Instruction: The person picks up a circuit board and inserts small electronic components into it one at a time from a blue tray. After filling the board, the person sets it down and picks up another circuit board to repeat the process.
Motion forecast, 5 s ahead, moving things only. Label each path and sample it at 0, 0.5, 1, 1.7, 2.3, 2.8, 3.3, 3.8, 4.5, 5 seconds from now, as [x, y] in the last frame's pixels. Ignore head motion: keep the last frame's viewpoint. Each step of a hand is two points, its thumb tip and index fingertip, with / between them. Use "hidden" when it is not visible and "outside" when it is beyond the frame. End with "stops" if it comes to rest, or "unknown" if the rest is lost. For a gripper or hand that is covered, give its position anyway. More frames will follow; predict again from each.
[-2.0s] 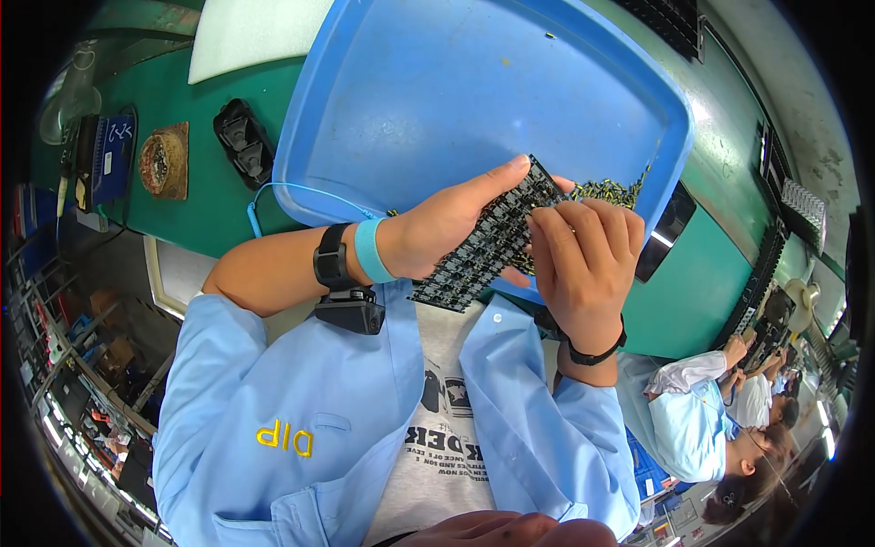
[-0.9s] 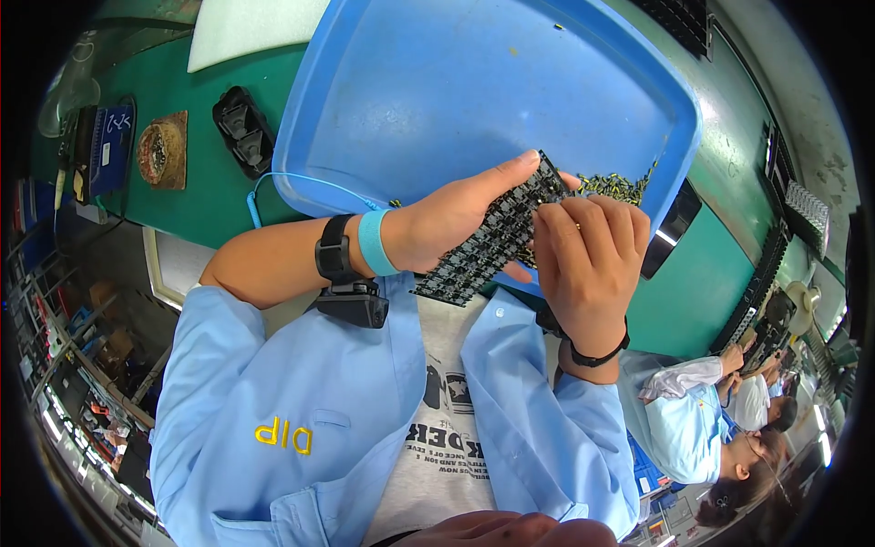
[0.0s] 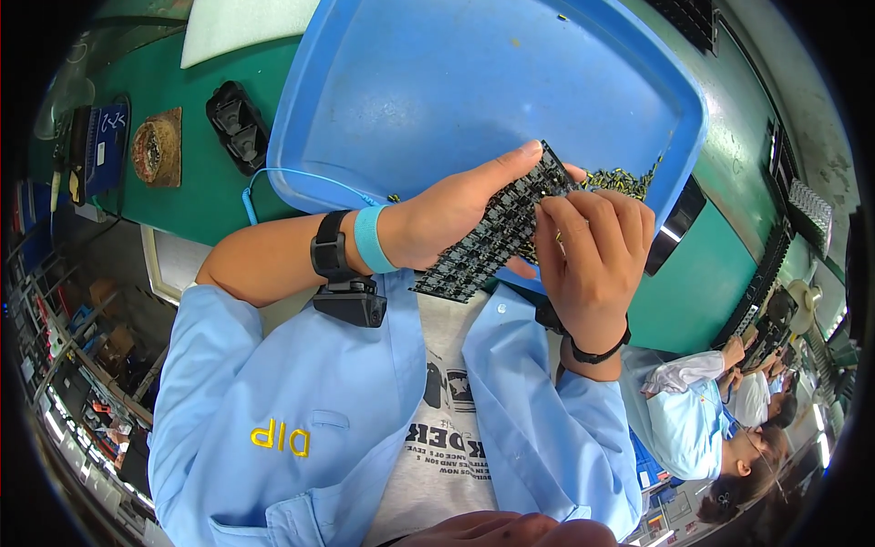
black circuit board panel: [496, 223] [526, 210] [531, 207] [521, 212] [499, 214] [499, 216] [491, 217] [519, 213] [516, 205] [514, 200]
small black and yellow electronic component: [541, 200] [564, 187] [563, 192] [552, 188] hidden hidden hidden hidden hidden hidden
left hand: [529, 145]/[581, 182] [543, 122]/[599, 168] [543, 122]/[603, 168] [541, 131]/[595, 171] [513, 113]/[580, 160] [507, 111]/[580, 157] [502, 110]/[577, 156] [513, 98]/[597, 139] unknown
right hand: [549, 212]/[556, 205] [567, 203]/[575, 191] [568, 203]/[577, 191] [560, 203]/[563, 191] [555, 205]/[546, 169] [549, 222]/[543, 181] [551, 215]/[539, 183] [588, 217]/[591, 186] [599, 212]/[605, 196] [600, 201]/[599, 183]

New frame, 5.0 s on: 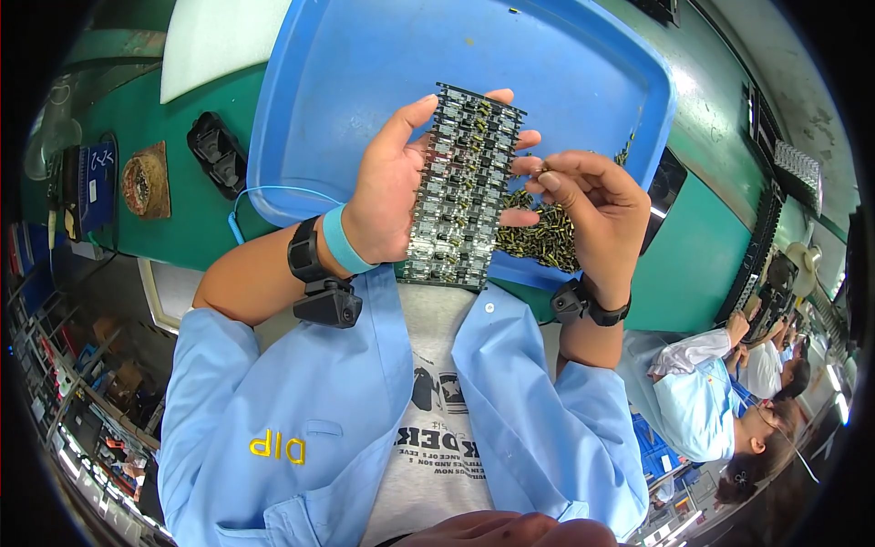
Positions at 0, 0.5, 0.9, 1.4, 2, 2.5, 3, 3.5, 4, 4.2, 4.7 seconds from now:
black circuit board panel: [462, 189] [460, 199] [451, 206] [452, 209] [451, 213] [443, 208] [440, 186] [436, 188] [442, 193] [444, 194] [450, 198]
small black and yellow electronic component: [543, 168] [532, 170] [506, 182] [476, 192] [469, 196] hidden hidden hidden hidden hidden hidden
left hand: [435, 96]/[514, 99] [439, 106]/[519, 115] [433, 114]/[513, 124] [443, 123]/[517, 133] [450, 132]/[523, 147] [431, 115]/[513, 128] [406, 93]/[491, 95] [395, 93]/[486, 91] [400, 88]/[498, 87] unknown
right hand: [548, 177]/[545, 160] [545, 172]/[537, 160] [511, 187]/[516, 177] [488, 198]/[494, 192] [479, 203]/[488, 196] [471, 214]/[461, 184] [533, 196]/[529, 182] [494, 240]/[488, 218] [481, 235]/[485, 227] [487, 248]/[493, 242] [553, 171]/[552, 156]

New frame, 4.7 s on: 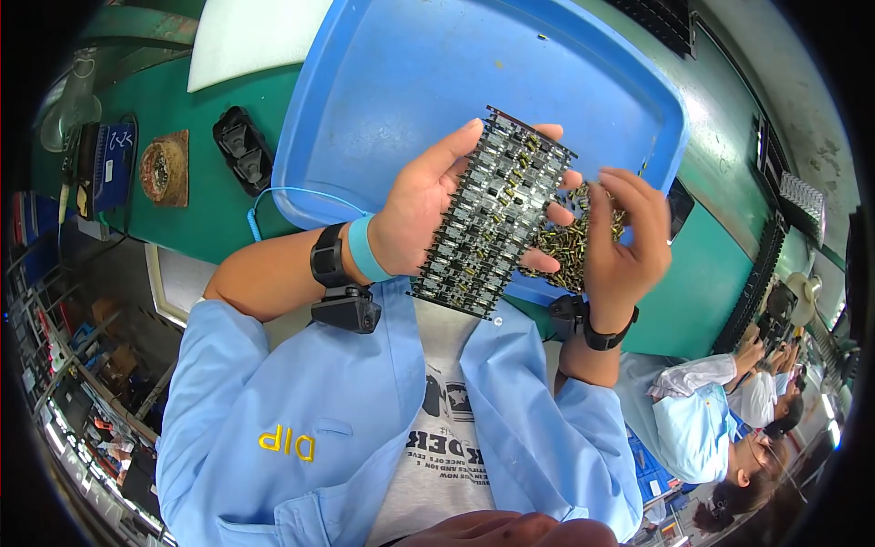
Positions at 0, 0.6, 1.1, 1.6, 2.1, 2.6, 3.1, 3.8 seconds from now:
black circuit board panel: [492, 215] [492, 223] [495, 222] [496, 218] [498, 220] [489, 220] [479, 218] [461, 223]
small black and yellow electronic component: hidden hidden [570, 218] [578, 191] [579, 193] [569, 194] [497, 219] hidden
left hand: [473, 116]/[557, 132] [487, 132]/[561, 156] [488, 126]/[564, 152] [484, 125]/[558, 145] [489, 128]/[562, 147] [478, 129]/[552, 148] [471, 135]/[542, 150] [460, 139]/[529, 155]
right hand: [579, 198]/[581, 184] [534, 227]/[536, 211] [564, 224]/[573, 210] [580, 203]/[583, 185] [581, 205]/[583, 186] [570, 202]/[572, 191] [505, 223]/[507, 214] [488, 229]/[480, 219]

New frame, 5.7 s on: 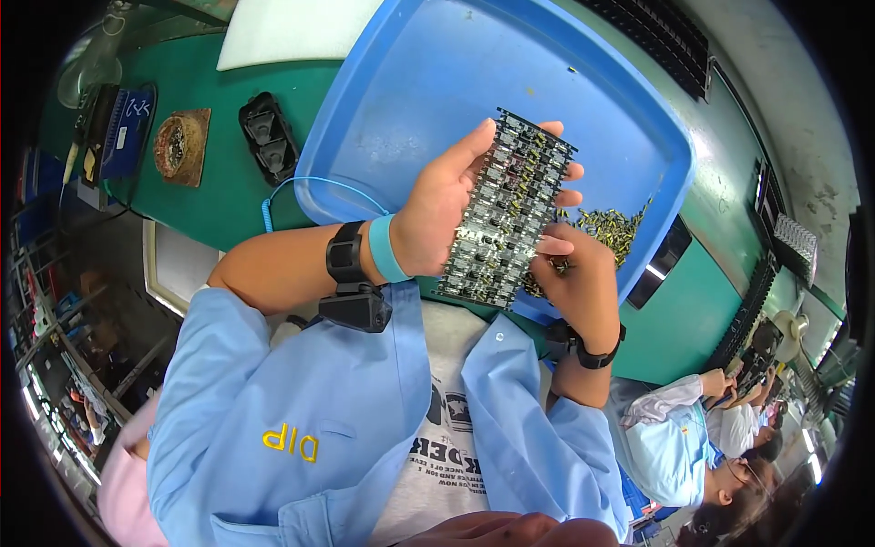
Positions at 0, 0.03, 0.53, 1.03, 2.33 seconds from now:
small black and yellow electronic component: hidden hidden [580, 215] [586, 219] [511, 241]
right hand: [534, 265]/[531, 255] [537, 259]/[537, 250] [577, 226]/[583, 212] [593, 224]/[593, 209] [521, 248]/[520, 238]

